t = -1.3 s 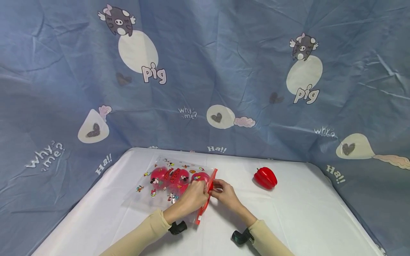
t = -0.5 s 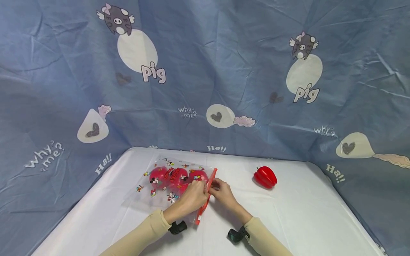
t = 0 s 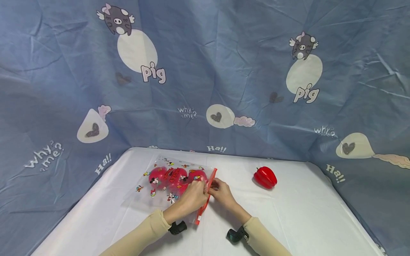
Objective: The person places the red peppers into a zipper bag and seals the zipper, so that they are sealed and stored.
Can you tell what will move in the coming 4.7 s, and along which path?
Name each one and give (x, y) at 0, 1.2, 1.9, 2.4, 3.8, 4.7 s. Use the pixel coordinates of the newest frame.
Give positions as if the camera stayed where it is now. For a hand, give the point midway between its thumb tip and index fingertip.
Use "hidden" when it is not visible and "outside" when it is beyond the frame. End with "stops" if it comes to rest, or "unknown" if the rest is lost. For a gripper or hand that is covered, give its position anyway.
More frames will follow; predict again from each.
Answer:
right hand: (202, 185) (212, 188) (224, 189) (228, 187) (244, 175) (262, 168)

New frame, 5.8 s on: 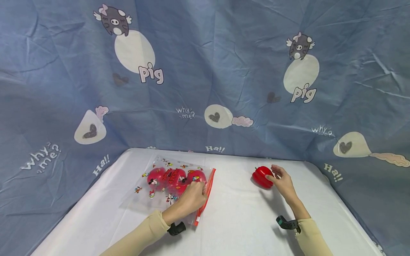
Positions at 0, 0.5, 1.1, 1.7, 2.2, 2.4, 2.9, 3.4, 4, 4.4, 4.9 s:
red bell pepper: (263, 177) (264, 177) (264, 178) (264, 177) (262, 177) (262, 176) (255, 176) (248, 177) (240, 180) (235, 183) (230, 187)
right hand: (265, 170) (266, 174) (266, 177) (266, 179) (264, 178) (263, 177) (256, 177) (249, 178) (242, 180) (236, 182) (231, 186)

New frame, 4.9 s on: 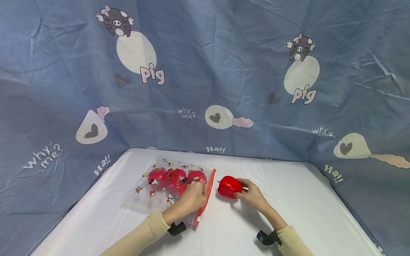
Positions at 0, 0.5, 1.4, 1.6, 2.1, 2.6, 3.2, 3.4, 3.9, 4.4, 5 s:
red bell pepper: (230, 187) (225, 190) (219, 193) (217, 194) (216, 194) (214, 194) (210, 194) (209, 194) (204, 194) (199, 194) hidden
right hand: (231, 187) (227, 190) (219, 192) (218, 193) (217, 192) (215, 192) (213, 193) (212, 193) (207, 193) (203, 194) (199, 198)

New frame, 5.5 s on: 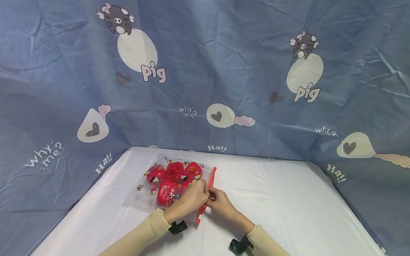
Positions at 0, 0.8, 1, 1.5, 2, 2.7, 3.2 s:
left hand: (201, 193) (202, 194) (202, 193) (193, 200) (192, 221) (197, 215) (200, 227)
right hand: (198, 199) (206, 195) (207, 200) (203, 213) (196, 218) (200, 209) (210, 174)

